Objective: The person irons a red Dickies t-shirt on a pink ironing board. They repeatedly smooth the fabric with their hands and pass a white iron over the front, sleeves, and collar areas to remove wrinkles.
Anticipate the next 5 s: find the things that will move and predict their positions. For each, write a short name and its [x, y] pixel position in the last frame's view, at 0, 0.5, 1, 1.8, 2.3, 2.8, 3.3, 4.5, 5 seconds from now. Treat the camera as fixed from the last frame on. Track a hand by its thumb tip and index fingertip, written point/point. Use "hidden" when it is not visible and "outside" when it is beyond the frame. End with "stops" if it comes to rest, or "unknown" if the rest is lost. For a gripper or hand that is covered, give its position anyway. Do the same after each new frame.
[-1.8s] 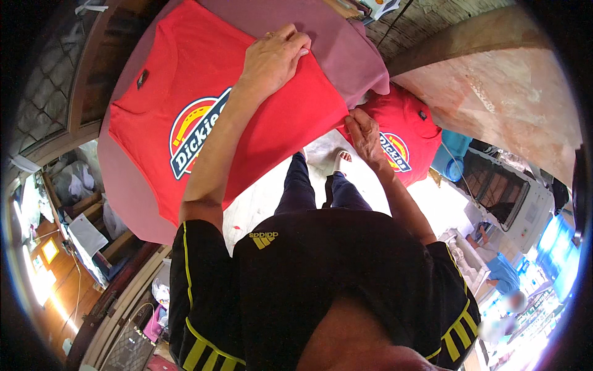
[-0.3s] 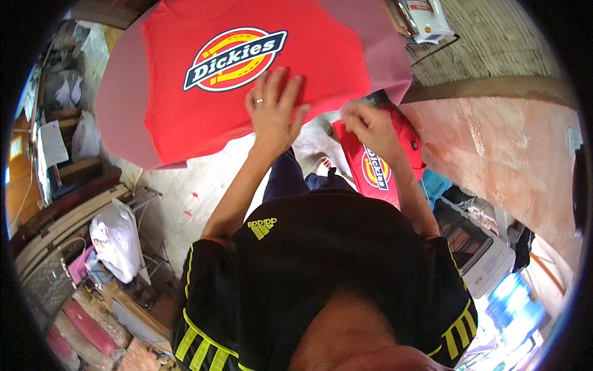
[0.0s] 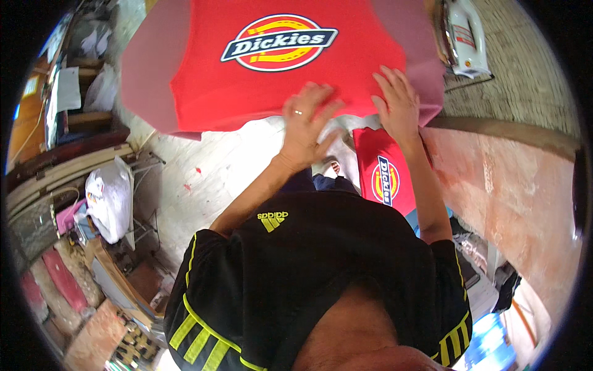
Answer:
red Dickies tank top: [280, 42] [279, 47] [285, 63] [275, 53] [279, 38] [280, 42] [294, 38] [288, 44] [281, 44]
left hand: [336, 133]/[336, 104] [198, 123]/[168, 126] [207, 126]/[211, 124] [194, 123]/[181, 124] [200, 98]/[193, 85] [194, 92]/[191, 83] outside outside outside
right hand: [375, 95]/[378, 74] [399, 118]/[401, 109] [391, 117]/[395, 104] [414, 93]/[419, 94] [411, 63]/[416, 57] [406, 62]/[409, 52] outside [400, 50]/[402, 45] outside

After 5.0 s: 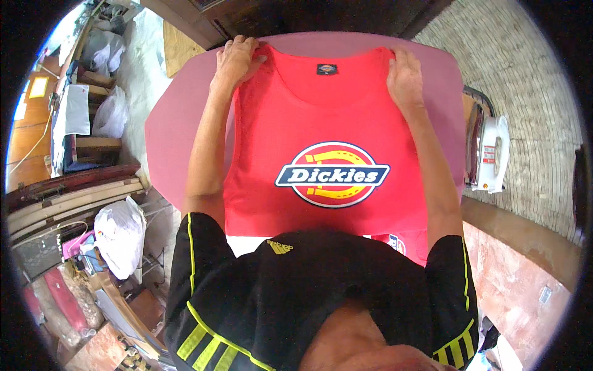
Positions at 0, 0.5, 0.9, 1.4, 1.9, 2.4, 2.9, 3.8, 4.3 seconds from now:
red Dickies tank top: [329, 153] [331, 158] [337, 155] [351, 163] [339, 155] [336, 150] [338, 152] [337, 148] [333, 152]
white clothes iron: [491, 154] [491, 154] [491, 154] [485, 153] [459, 193] [423, 156] [415, 98] [421, 98] [411, 91]
left hand: [263, 57]/[259, 43] [251, 57]/[250, 51] [337, 105]/[342, 78] [412, 131]/[409, 86] [406, 102]/[400, 72] [390, 66]/[391, 45] [375, 54]/[378, 38] [382, 47]/[376, 44] [360, 32]/[359, 23]
right hand: [387, 60]/[384, 50] [266, 64]/[260, 54] [464, 109]/[475, 96] [498, 139]/[495, 149] [474, 191]/[477, 186] [431, 145]/[442, 149] [421, 68]/[428, 75] [425, 68]/[427, 73] [410, 69]/[416, 65]

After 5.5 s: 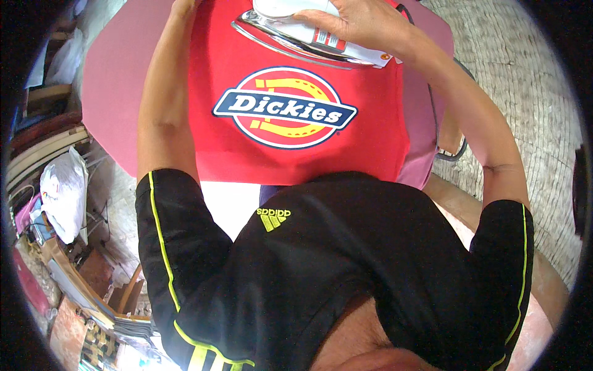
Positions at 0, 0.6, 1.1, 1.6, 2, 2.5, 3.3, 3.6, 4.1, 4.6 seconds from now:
red Dickies tank top: [289, 93] [291, 93] [291, 88] [293, 89] [291, 87] [296, 91] [275, 89] [269, 94] [257, 108] [277, 90]
white clothes iron: [310, 35] [285, 21] outside outside outside outside [220, 27] [182, 75] [151, 123] [141, 159]
left hand: outside outside outside outside outside outside [148, 105]/[141, 119] [144, 107]/[136, 118] [163, 161]/[148, 166] [168, 166]/[156, 169]
right hand: [305, 18]/[312, 1] [283, 11]/outside outside outside outside outside [224, 11]/outside [186, 62]/[184, 45] [147, 113]/[141, 95] [124, 168]/[121, 139]

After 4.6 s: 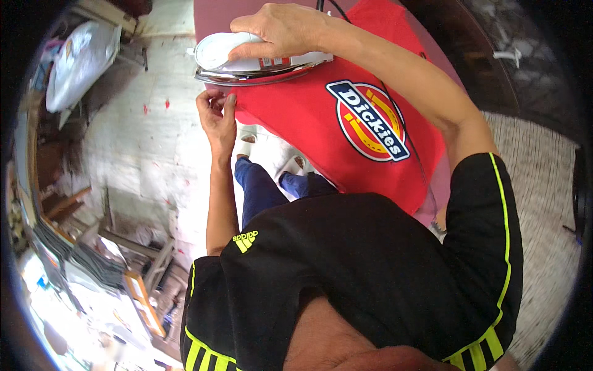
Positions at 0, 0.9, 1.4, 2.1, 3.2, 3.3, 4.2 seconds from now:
red Dickies tank top: [369, 107] [371, 110] [379, 109] [381, 118] [393, 98] [393, 104] [389, 109]
white clothes iron: [255, 61] [307, 154] [305, 123] [309, 60] [364, 16] [368, 16] [352, 36]
left hand: [233, 96]/[218, 90] [284, 54]/[277, 49] [277, 54]/[272, 51] [387, 15]/[388, 3] outside outside [385, 16]/[376, 8]
right hand: [240, 51]/[250, 32] [311, 161]/[332, 157] [289, 138]/[313, 136] [329, 60]/[326, 74] [370, 15]/[383, 14] [370, 16]/[383, 15] [382, 32]/[376, 39]

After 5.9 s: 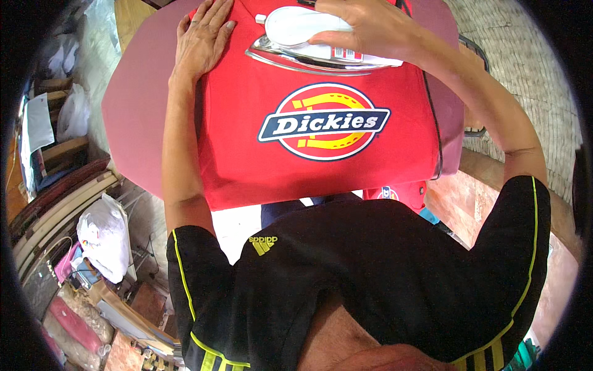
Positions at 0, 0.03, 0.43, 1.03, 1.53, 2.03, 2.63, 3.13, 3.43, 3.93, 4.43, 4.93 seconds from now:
red Dickies tank top: [320, 107] [319, 107] [321, 105] [317, 98] [307, 93] [320, 82] [331, 92] [323, 106] [317, 101] [331, 114] [332, 125] [323, 123]
white clothes iron: [317, 42] [316, 42] [307, 44] [379, 28] [346, 11] [419, 52] [417, 24] [425, 98] [423, 150] [423, 138] [415, 84] [337, 50]
left hand: [230, 24]/outside [230, 24]/outside [231, 24]/[232, 1] [233, 24]/[232, 2] [236, 27]/[235, 2] [231, 27]/[231, 3] [230, 27]/[229, 3] [227, 21]/outside [226, 16]/outside [334, 110]/[307, 71] [282, 105]/[241, 77] [265, 106]/[229, 83]
right hand: [310, 41]/[324, 23] [313, 41]/[327, 24] [298, 43]/[300, 17] [380, 11]/[383, 1] [344, 1]/outside [426, 42]/[427, 34] outside [431, 72]/[439, 66] [434, 138]/[444, 130] [434, 115]/[443, 104] [420, 58]/[431, 49] [337, 32]/[347, 10]

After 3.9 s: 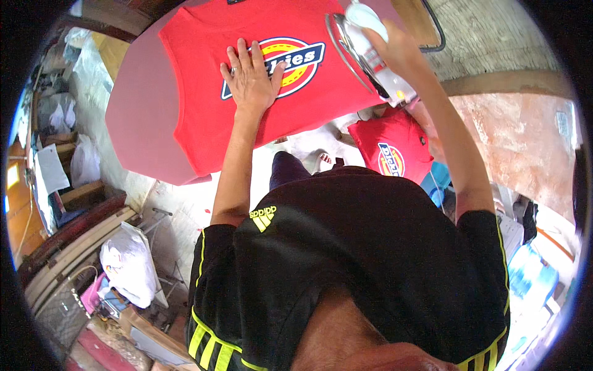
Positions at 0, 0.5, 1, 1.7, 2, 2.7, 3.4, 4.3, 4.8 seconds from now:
red Dickies tank top: [273, 60] [269, 61] [262, 62] [238, 62] [233, 65] [221, 76] [251, 87] [261, 62] [265, 55]
white clothes iron: [369, 56] [336, 15] [260, 15] [198, 18] [196, 24] [183, 67] [184, 150] [317, 119] [368, 76]
left hand: [284, 64]/[253, 43] [241, 74]/[206, 64] [228, 79]/[198, 71] [195, 115]/[177, 108] [193, 121]/[179, 112] [188, 130]/[181, 139] [157, 212]/[160, 197] [230, 113]/[212, 92] [305, 92]/[300, 60]
right hand: [362, 28]/[374, 23] outside [252, 3]/outside [170, 9]/outside [163, 9]/[180, 3] [182, 61]/[181, 49] [176, 156]/[174, 135] [327, 136]/[337, 114] [377, 58]/[393, 62]

